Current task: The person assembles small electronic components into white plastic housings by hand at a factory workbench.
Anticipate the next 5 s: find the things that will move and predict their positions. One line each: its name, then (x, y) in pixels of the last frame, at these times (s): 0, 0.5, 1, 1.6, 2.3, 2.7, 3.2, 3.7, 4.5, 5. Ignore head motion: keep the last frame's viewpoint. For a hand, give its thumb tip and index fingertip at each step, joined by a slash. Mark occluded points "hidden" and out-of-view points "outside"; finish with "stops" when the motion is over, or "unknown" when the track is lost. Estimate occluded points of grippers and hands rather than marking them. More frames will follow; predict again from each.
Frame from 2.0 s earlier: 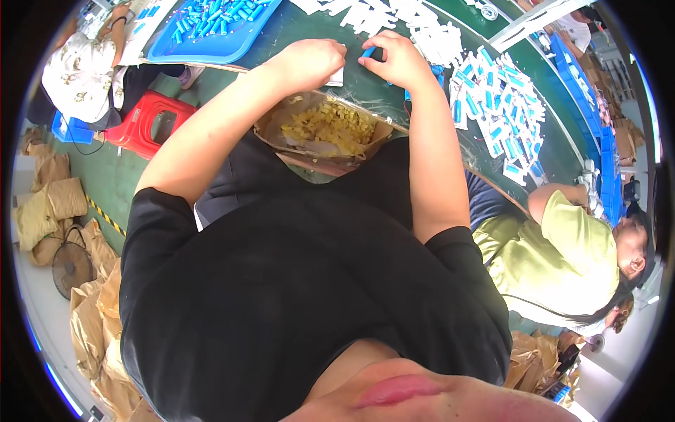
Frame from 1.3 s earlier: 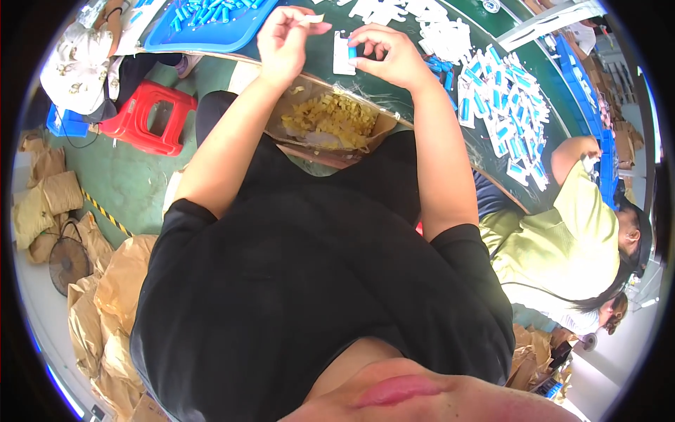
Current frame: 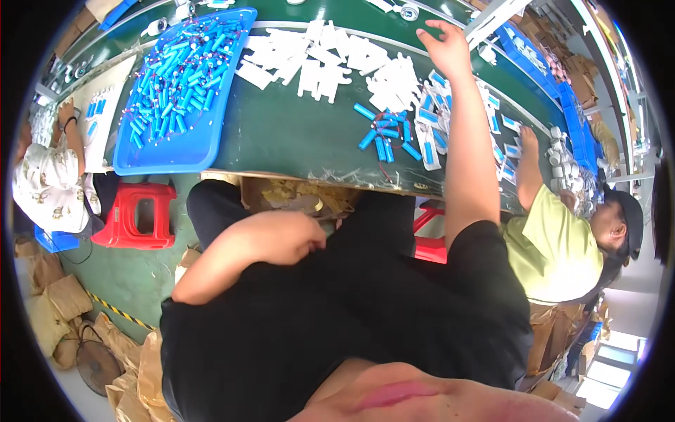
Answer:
white round housing with wired battery holder: (409, 12) (387, 21) (417, 7) (404, 37) (338, 25) (329, 20) (345, 23) (354, 28) (357, 28) (386, 42)
left hand: (306, 242)/(320, 242) (385, 115)/(381, 108) (388, 103)/(387, 96) (404, 69)/(397, 5) (359, 31)/(332, 11) (359, 24)/(318, 4) (367, 32)/(338, 5) (372, 34)/(351, 6) (374, 36)/(353, 7) (378, 58)/(373, 42)
right hand: (418, 32)/(429, 22) (394, 25)/(403, 11) (397, 10)/outside (399, 38)/(424, 18) (355, 65)/(349, 64) (360, 64)/(351, 52) (377, 58)/(363, 54) (384, 59)/(370, 54) (390, 55)/(378, 50) (421, 30)/(420, 22)

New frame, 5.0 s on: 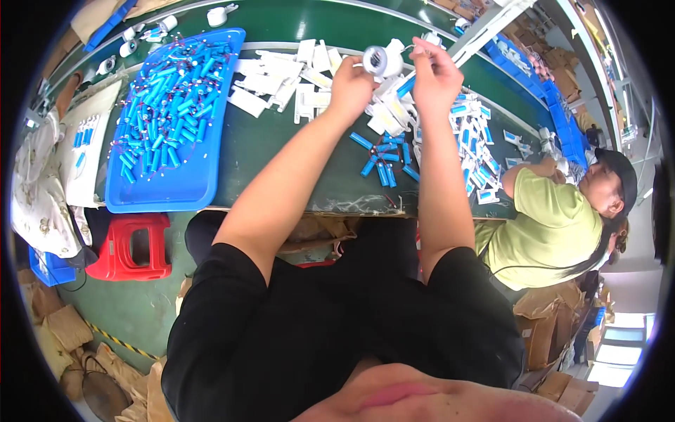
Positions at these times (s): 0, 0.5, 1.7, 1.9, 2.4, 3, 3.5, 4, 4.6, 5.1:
white round housing with wired battery holder: (381, 61) (304, 11) (248, 13) stops
white round housing with wired battery holder: (431, 40) (431, 40) (417, 52) (414, 78) (369, 49) (358, 44) (356, 41) (360, 41) (354, 41) (403, 65)
left hand: (371, 78)/(365, 60) (369, 101)/(368, 96) (412, 95)/(414, 52) (410, 95)/(409, 53) (381, 59)/(366, 41) (370, 49)/(354, 38) (368, 47)/(350, 36) (374, 48)/(352, 36) (366, 45)/(362, 50) (378, 58)/(378, 64)
right hand: (417, 48)/(415, 39) (331, 17)/(326, 10) (416, 66)/(435, 38) (423, 90)/(421, 64) (372, 93)/(361, 85) (386, 85)/(366, 75) (391, 85)/(365, 72) (397, 85)/(369, 72) (401, 79)/(377, 68) (411, 32)/(402, 27)

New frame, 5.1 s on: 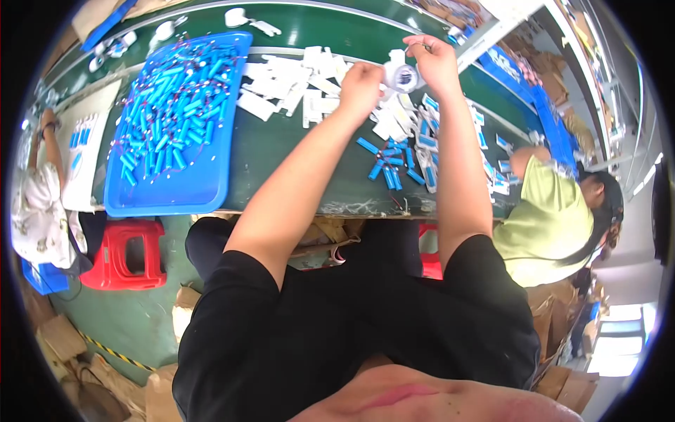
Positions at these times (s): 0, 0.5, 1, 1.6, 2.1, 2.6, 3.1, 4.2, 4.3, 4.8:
white round housing with wired battery holder: (402, 75) (321, 17) hidden hidden hidden hidden hidden hidden hidden hidden
blue battery with wire: hidden hidden hidden (416, 132) (370, 155) (373, 148) (331, 176) (330, 172) (328, 173) (306, 165)
flat white plastic battery holder: hidden hidden hidden (339, 113) (304, 139) (284, 164) (295, 184) (291, 172) (290, 173) (298, 173)
left hand: (380, 68)/(379, 74) (357, 86)/(355, 80) (351, 98)/(344, 89) (332, 126)/(338, 123) (305, 140)/(301, 133) (272, 167)/(270, 150) (288, 184)/(284, 178) (283, 171)/(285, 165) (288, 166)/(288, 161) (259, 182)/(258, 180)
right hand: (411, 44)/(402, 39) (362, 26)/(359, 19) (358, 149)/(356, 130) (404, 128)/(414, 126) (366, 154)/(371, 151) (367, 148)/(369, 141) (325, 179)/(326, 171) (320, 183)/(327, 163) (322, 183)/(327, 165) (306, 175)/(304, 160)

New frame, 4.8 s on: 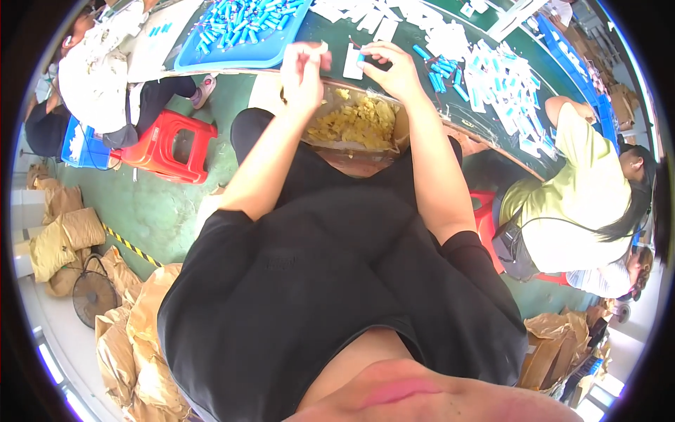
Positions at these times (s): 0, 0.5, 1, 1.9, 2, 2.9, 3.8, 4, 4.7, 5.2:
blue battery with wire: (362, 57) (352, 65) (493, 58) hidden hidden hidden hidden hidden hidden hidden
flat white plastic battery holder: (353, 62) (351, 62) (493, 61) hidden hidden hidden hidden hidden hidden hidden
blue battery with wire: hidden hidden hidden (417, 41) (426, 41) (392, 80) (404, 74) (403, 77) (372, 72) (370, 73)
flat white plastic battery holder: hidden hidden hidden (389, 45) (384, 51) (371, 71) stops
scrap of tape backing paper: hidden hidden hidden hidden hidden hidden hidden (371, 54) (317, 103) hidden
left hand: (316, 53)/(317, 51) (328, 128)/(328, 122) (325, 124)/(324, 125) (386, 66)/(384, 48) (372, 68)/(373, 59) (356, 72)/(359, 74) (365, 67)/(371, 60) (368, 59)/(366, 53) (316, 109)/(318, 109) (344, 129)/(349, 130)
right hand: (361, 65)/(361, 52) (350, 81)/(352, 65) (487, 57)/(498, 51) (415, 46)/(415, 36) (423, 40)/(426, 30) (395, 51)/(396, 47) (398, 79)/(403, 64) (403, 84)/(401, 65) (374, 86)/(371, 74) (372, 90)/(370, 75)

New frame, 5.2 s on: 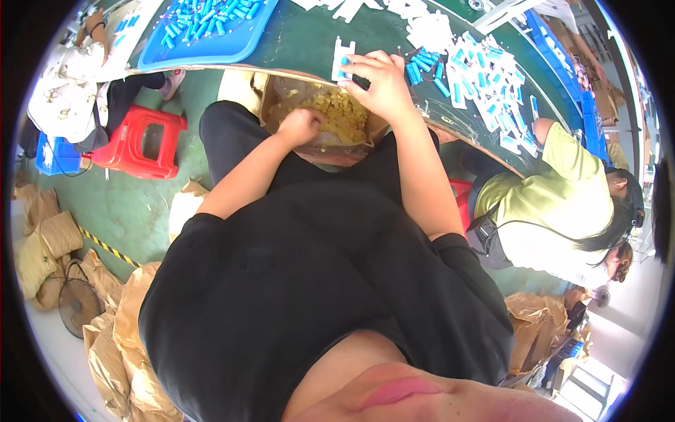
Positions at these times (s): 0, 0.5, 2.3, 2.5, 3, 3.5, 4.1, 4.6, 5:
blue battery with wire: (344, 66) (499, 72) hidden hidden hidden hidden hidden hidden hidden
flat white plastic battery holder: (343, 61) (499, 75) hidden hidden hidden hidden hidden hidden hidden
blue battery with wire: hidden hidden (412, 70) (412, 77) (411, 64) (365, 57) (366, 70) stops
flat white plastic battery holder: hidden hidden hidden hidden (356, 32) (331, 61) (333, 70) (336, 65) (337, 65)
left hand: (316, 123)/(321, 123) outside (380, 17)/(380, 7) (372, 24)/(379, 16) (345, 48)/(348, 27) (323, 71)/(326, 68) (323, 62)/(323, 60) (324, 61)/(323, 59) (327, 58)/(339, 50)
right hand: (346, 85)/(344, 69) (489, 65)/(502, 61) (428, 43)/(424, 29) (411, 89)/(416, 81) (411, 72)/(417, 66) (366, 54)/(366, 49) (360, 61)/(369, 57) (359, 74)/(366, 59) (361, 71)/(366, 56)

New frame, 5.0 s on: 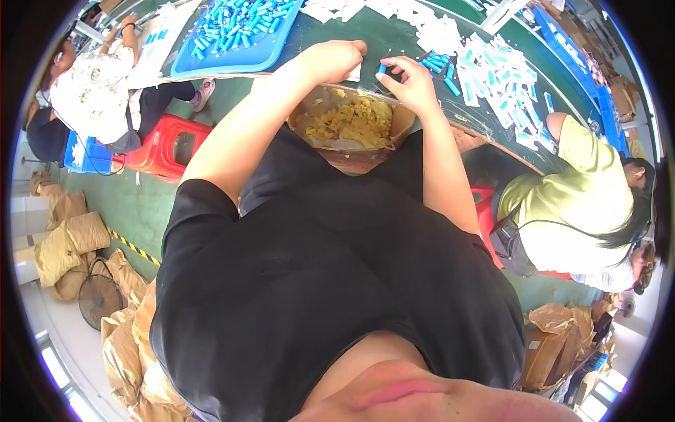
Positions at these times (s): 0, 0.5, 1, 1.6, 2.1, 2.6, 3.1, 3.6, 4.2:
blue battery with wire: (382, 70) (379, 69) (381, 53) (360, 63) (457, 58) hidden hidden hidden hidden
flat white plastic battery holder: (354, 71) (352, 66) (361, 60) (358, 61) (456, 58) hidden hidden hidden hidden
blue battery with wire: hidden hidden hidden hidden (421, 66) (421, 66) (419, 67) (425, 63) (392, 65)
flat white plastic battery holder: hidden hidden hidden hidden hidden hidden (309, 0) (356, 55) (360, 71)
left hand: (345, 65)/(356, 57) (348, 56)/(354, 52) (342, 42)/(342, 39) (328, 125)/(327, 122) (331, 131)/(330, 132) (349, 140)/(353, 139) (311, 19)/(322, 11) (342, 64)/(350, 54) (349, 75)/(350, 74)
right hand: (377, 75)/(381, 61) (376, 77)/(376, 64) (378, 62)/(377, 47) (366, 74)/(360, 61) (441, 60)/(449, 49) (422, 64)/(425, 63) (413, 69)/(414, 55) (417, 67)/(418, 56) (383, 69)/(387, 52)

